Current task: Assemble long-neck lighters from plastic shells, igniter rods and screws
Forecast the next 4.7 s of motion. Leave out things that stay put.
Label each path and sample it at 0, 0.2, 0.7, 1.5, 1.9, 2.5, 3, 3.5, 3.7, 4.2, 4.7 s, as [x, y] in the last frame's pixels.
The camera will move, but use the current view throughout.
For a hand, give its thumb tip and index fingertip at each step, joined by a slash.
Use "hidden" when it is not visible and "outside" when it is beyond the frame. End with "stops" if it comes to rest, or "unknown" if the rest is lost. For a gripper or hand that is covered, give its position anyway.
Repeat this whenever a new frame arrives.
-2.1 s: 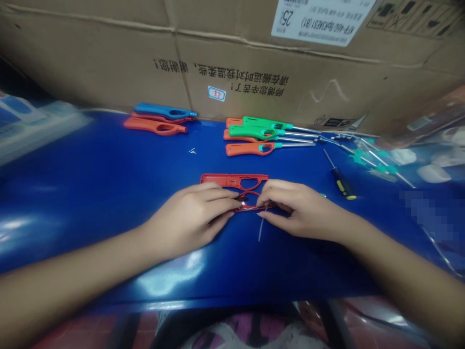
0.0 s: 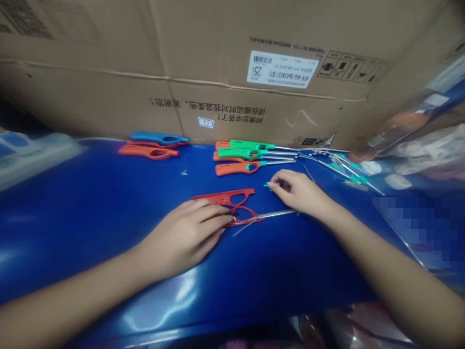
red lighter shell base half: [230, 217] [229, 217] [227, 218] [225, 227] stops
green plastic trigger: [269, 185] [271, 190] [260, 197] [241, 222] [240, 222] [239, 222] [242, 224] [242, 224] [242, 224] [244, 222] [240, 221]
left hand: [221, 229]/[236, 221] [222, 228]/[235, 219] [223, 229]/[231, 216] [227, 234]/[240, 218] [228, 235]/[237, 221] [228, 235]/[239, 218] [229, 238]/[244, 224] [229, 237]/[243, 225] [227, 237]/[243, 225] [228, 236]/[243, 225] [225, 237]/[247, 225]
right hand: [269, 185]/[272, 189] [271, 185]/[274, 189] [266, 202]/[271, 203] [251, 227]/[254, 229] [250, 227]/[254, 230] [252, 227]/[252, 231] [249, 226]/[251, 230] [250, 224]/[254, 226] [249, 224]/[254, 224] [255, 219]/[256, 225] [257, 226]/[254, 225]

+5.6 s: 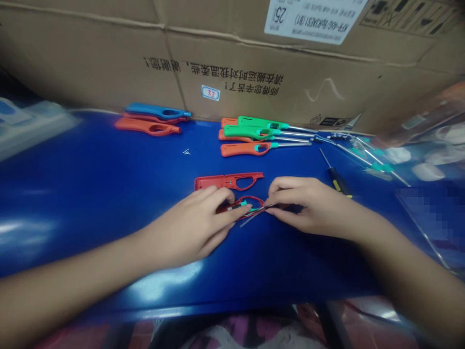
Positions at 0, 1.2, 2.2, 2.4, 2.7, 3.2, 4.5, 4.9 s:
left hand: [231, 224]/[253, 210] [231, 226]/[251, 212] [231, 227]/[250, 213] [232, 225]/[251, 211] [231, 226]/[252, 212] [233, 221]/[249, 207] [227, 216]/[243, 207] [226, 216]/[243, 209]
right hand: [272, 211]/[265, 213] [270, 215]/[266, 217] [269, 217]/[261, 218] [271, 217]/[264, 218] [269, 218]/[264, 217] [282, 181]/[275, 178] [374, 171]/[365, 167] unknown

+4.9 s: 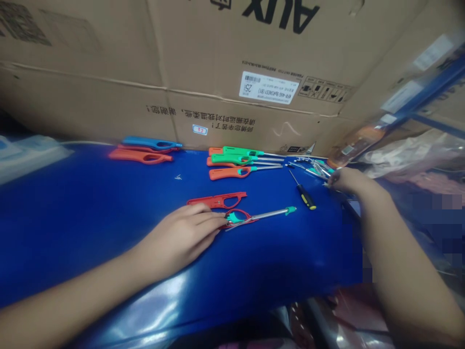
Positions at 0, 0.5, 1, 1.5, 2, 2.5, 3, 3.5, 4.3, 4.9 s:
clear gas reservoir: hidden [254, 200] [219, 216] [213, 212] [216, 218] [217, 218] [218, 221] stops
left hand: [217, 232]/[232, 224] [224, 229]/[231, 205] [221, 223]/[228, 211] [218, 211]/[211, 227] [220, 218]/[218, 229] [221, 218]/[216, 231] [222, 219]/[220, 232] [222, 222]/[225, 231] stops

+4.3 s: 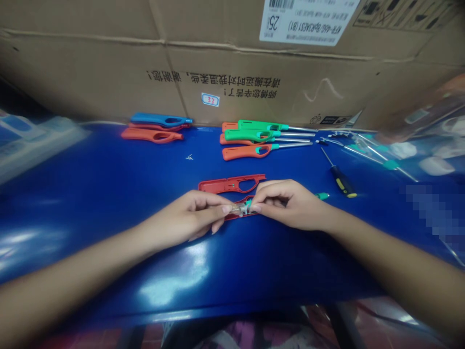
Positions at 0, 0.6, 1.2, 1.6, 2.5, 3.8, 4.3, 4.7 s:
clear gas reservoir: [232, 208] [232, 209] [233, 209] [234, 208] [234, 206] [235, 206] [226, 216] [227, 214]
left hand: [236, 210]/[240, 217] [237, 209]/[241, 215] [239, 209]/[244, 216] [239, 209]/[245, 214] [238, 208]/[243, 214] [240, 206]/[242, 217] [228, 215]/[226, 215] [223, 214]/[226, 214]
right hand: [251, 208]/[254, 215] [252, 207]/[254, 214] [252, 208]/[253, 214] [252, 206]/[254, 213] [252, 205]/[253, 210] [250, 203]/[253, 205] [254, 194]/[251, 196] [253, 194]/[249, 197]

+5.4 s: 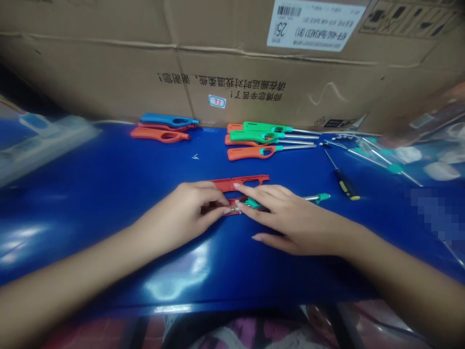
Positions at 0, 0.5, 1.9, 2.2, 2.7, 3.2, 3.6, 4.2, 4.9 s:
red lighter shell base half: [234, 207] [235, 205] [238, 205] [238, 205] [239, 208] [237, 209] [237, 209] [238, 204] [236, 195]
red lighter shell cover half: [236, 182] [236, 182] [239, 180] [243, 181] [239, 200] [237, 202] [237, 202] [238, 199] [236, 190]
green conical neck collar: [323, 197] hidden hidden hidden [325, 194] [322, 194] [320, 193] [326, 194] [323, 179]
left hand: [231, 208]/[232, 210] [227, 209]/[232, 209] [213, 192]/[226, 186] [223, 192]/[231, 175] [225, 210]/[224, 200] [223, 215]/[220, 205] [222, 213]/[222, 204] [227, 209]/[226, 203] [232, 199]/[221, 213]
right hand: [259, 235]/[239, 211] [264, 206]/[263, 208] [269, 186]/[270, 185] [270, 175]/[275, 177] [257, 208]/[247, 188] [255, 211]/[246, 194] [255, 210]/[247, 193] [259, 207]/[251, 198] [263, 195]/[259, 190]

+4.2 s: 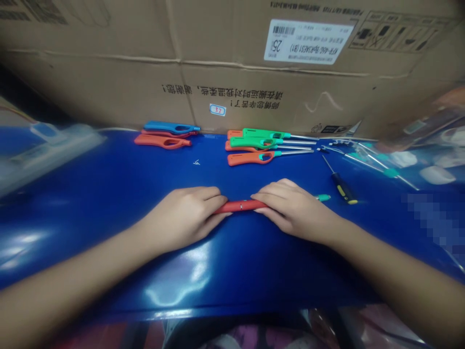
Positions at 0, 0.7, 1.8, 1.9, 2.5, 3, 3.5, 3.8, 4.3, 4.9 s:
red lighter shell base half: [238, 208] [236, 200] [239, 202] [239, 199] [225, 176] [231, 197] [233, 203] [235, 196] [240, 191] [243, 197]
red lighter shell cover half: [238, 204] [236, 195] [239, 205] [239, 202] [225, 174] [232, 193] [233, 200] [235, 200] [240, 196] [243, 202]
green plastic trigger: [254, 202] [255, 201] hidden hidden [233, 173] [241, 191] [243, 198] [247, 196] [256, 190] [258, 196]
metal igniter rod: hidden hidden hidden hidden [275, 168] [297, 174] [327, 182] [327, 180] hidden hidden
green conical neck collar: [323, 198] [319, 184] [333, 198] [326, 188] [294, 167] [271, 190] [272, 197] [273, 193] [280, 184] [279, 192]
left hand: [228, 213]/[227, 208] [233, 203]/[222, 217] [228, 213]/[239, 202] [226, 209]/[237, 197] [207, 185]/[216, 175] [235, 199]/[220, 214] [234, 203]/[224, 221] [235, 207]/[230, 211] [227, 202]/[229, 187] [229, 206]/[231, 193]
right hand: [258, 211]/[251, 202] [263, 199]/[259, 195] [263, 206]/[261, 200] [263, 203]/[258, 192] [291, 171]/[291, 169] [272, 199]/[266, 188] [275, 201]/[268, 197] [273, 197]/[269, 195] [280, 188]/[281, 186] [278, 192]/[284, 196]

